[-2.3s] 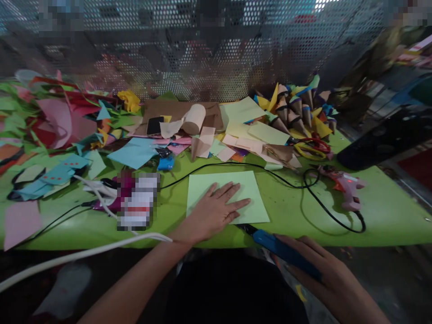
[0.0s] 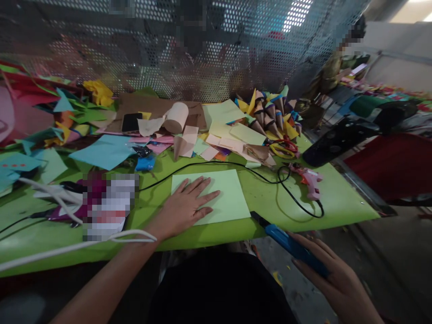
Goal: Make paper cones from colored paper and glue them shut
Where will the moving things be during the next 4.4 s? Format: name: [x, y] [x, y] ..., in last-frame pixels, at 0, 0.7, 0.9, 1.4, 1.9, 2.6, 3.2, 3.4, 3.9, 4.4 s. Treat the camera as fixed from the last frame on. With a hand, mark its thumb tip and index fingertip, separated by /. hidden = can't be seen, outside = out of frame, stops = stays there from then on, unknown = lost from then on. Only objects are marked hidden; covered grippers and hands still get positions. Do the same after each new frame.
blue utility knife: [292, 246] [239, 248] [227, 248] [222, 250] [221, 251] [213, 251] [207, 255] [198, 254] [206, 264] [179, 152]
left hand: [212, 210]/[220, 193] [211, 204]/[219, 192] [210, 202]/[219, 192] [211, 202]/[218, 191] [202, 204]/[214, 191] [200, 211]/[210, 194] [200, 210]/[210, 194] [200, 210]/[210, 194] [198, 203]/[206, 187] [200, 202]/[193, 175]
right hand: [296, 258]/[290, 234] [249, 257]/[241, 234] [238, 256]/[231, 232] [233, 256]/[226, 233] [232, 256]/[225, 233] [228, 258]/[220, 235] [219, 259]/[212, 235] [213, 256]/[206, 233] [227, 262]/[218, 236] [198, 159]/[194, 146]

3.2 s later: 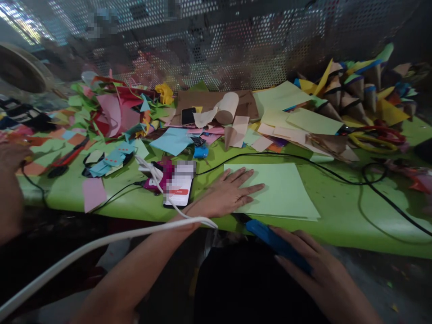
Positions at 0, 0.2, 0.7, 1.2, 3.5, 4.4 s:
blue utility knife: [275, 242] [266, 238] [281, 245] [247, 142] [207, 144] [207, 144]
light green paper sheet: [269, 192] [268, 192] [267, 192] [266, 194] [284, 209] [269, 200]
light green paper sheet: hidden hidden hidden hidden [284, 165] [257, 136]
left hand: [254, 200]/[264, 186] [254, 199]/[264, 185] [253, 192]/[260, 178] [253, 192]/[244, 165] [229, 145]/[227, 112] [282, 253]/[287, 212]
right hand: [278, 252]/[268, 226] [271, 248]/[261, 223] [290, 257]/[277, 229] [254, 147]/[249, 134] [322, 135]/[307, 129] [313, 196]/[300, 187]

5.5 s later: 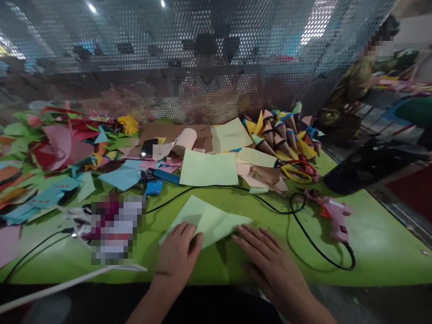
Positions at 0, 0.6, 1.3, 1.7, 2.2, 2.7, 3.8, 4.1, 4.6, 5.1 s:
light green paper sheet: [204, 223] [209, 224] [208, 222] [208, 222] [207, 221] [201, 220] [201, 223] [200, 224] [204, 228] [210, 244]
left hand: [198, 232]/[194, 241] [199, 231]/[197, 236] [197, 227]/[195, 234] [196, 227]/[195, 232] [196, 228]/[201, 212] [206, 241]/[219, 226] [212, 268]/[221, 239] [191, 278]/[198, 246] [175, 282]/[183, 251] [182, 267]/[189, 238]
right hand: [249, 259]/[232, 239] [254, 260]/[232, 240] [245, 258]/[231, 233] [244, 259]/[231, 232] [242, 259]/[230, 232] [245, 259]/[229, 234] [254, 258]/[244, 231] [252, 261]/[244, 231] [252, 267]/[244, 248] [241, 297]/[229, 297]

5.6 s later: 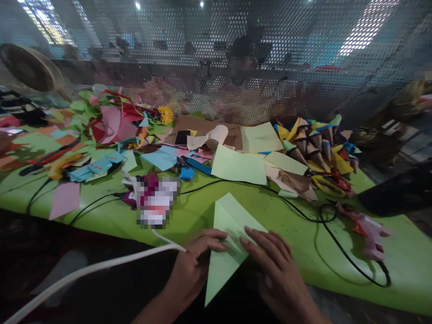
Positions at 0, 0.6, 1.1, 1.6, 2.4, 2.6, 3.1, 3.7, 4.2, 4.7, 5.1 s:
light green paper sheet: [231, 239] [249, 272] [257, 240] [272, 256] [238, 235] [235, 236] [234, 234] [232, 218] stops
left hand: [219, 253]/[225, 254] [217, 249]/[199, 256] [213, 211]/[214, 196] [237, 229]/[238, 198] [214, 246]/[242, 234] [211, 257]/[236, 238] [210, 250]/[227, 236] [214, 224]/[212, 229] [215, 225]/[225, 214] [242, 264]/[245, 235] [230, 261]/[238, 235]
right hand: [258, 260]/[240, 243] [274, 248]/[270, 228] [298, 249]/[280, 235] [299, 252]/[285, 237] [276, 253]/[253, 233] [273, 256]/[251, 234] [278, 248]/[259, 235] [260, 228]/[269, 239] [258, 227]/[265, 235] [271, 231]/[268, 222] [266, 263]/[247, 238]

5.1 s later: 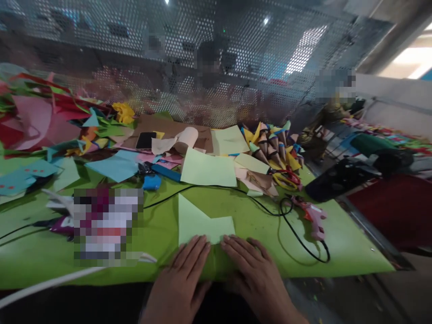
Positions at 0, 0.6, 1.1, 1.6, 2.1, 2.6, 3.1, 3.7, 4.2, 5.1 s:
blue utility knife: [166, 172] [166, 172] [166, 172] [166, 172] [165, 165] [254, 214] [272, 262] [276, 259] [276, 262] [278, 272]
left hand: [204, 276]/[211, 246] [194, 252]/[198, 244] [209, 244]/[210, 213] [208, 249]/[208, 214] [196, 251]/[205, 229] [202, 238]/[203, 232] [202, 234]/[202, 228] [202, 237]/[219, 229] [217, 249]/[228, 227] [217, 249]/[230, 229]
right hand: [239, 267]/[219, 246] [239, 260]/[224, 245] [220, 209]/[210, 199] [178, 173]/[180, 170] [173, 171]/[172, 164] [260, 228]/[253, 205] [283, 276]/[266, 251] [285, 271]/[268, 244] [285, 275]/[267, 248] [284, 285]/[271, 259]

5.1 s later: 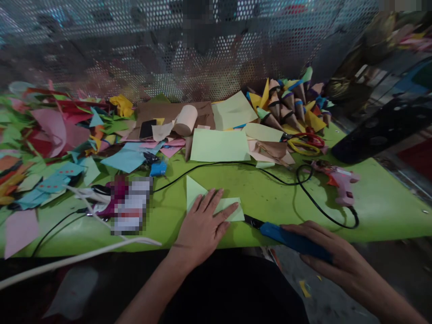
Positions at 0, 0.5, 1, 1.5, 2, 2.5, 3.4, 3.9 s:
blue utility knife: [292, 239] [281, 243] [264, 248] [256, 248] [235, 250] [221, 249] [242, 199] [161, 153]
light green paper sheet: [211, 205] [210, 205] [211, 205] [210, 207] [208, 209] [208, 210] [209, 211] [201, 220]
left hand: [227, 221]/[238, 203] [227, 221]/[238, 202] [231, 224]/[238, 202] [215, 210]/[224, 191] [209, 204]/[220, 187] [211, 203]/[221, 188] [211, 219]/[215, 192] [203, 209]/[198, 205]
right hand: [298, 251]/[284, 228] [293, 254]/[277, 229] [274, 260]/[259, 236] [267, 258]/[252, 234] [247, 260]/[232, 235] [233, 256]/[217, 234] [257, 209]/[246, 185] [174, 156]/[168, 146]

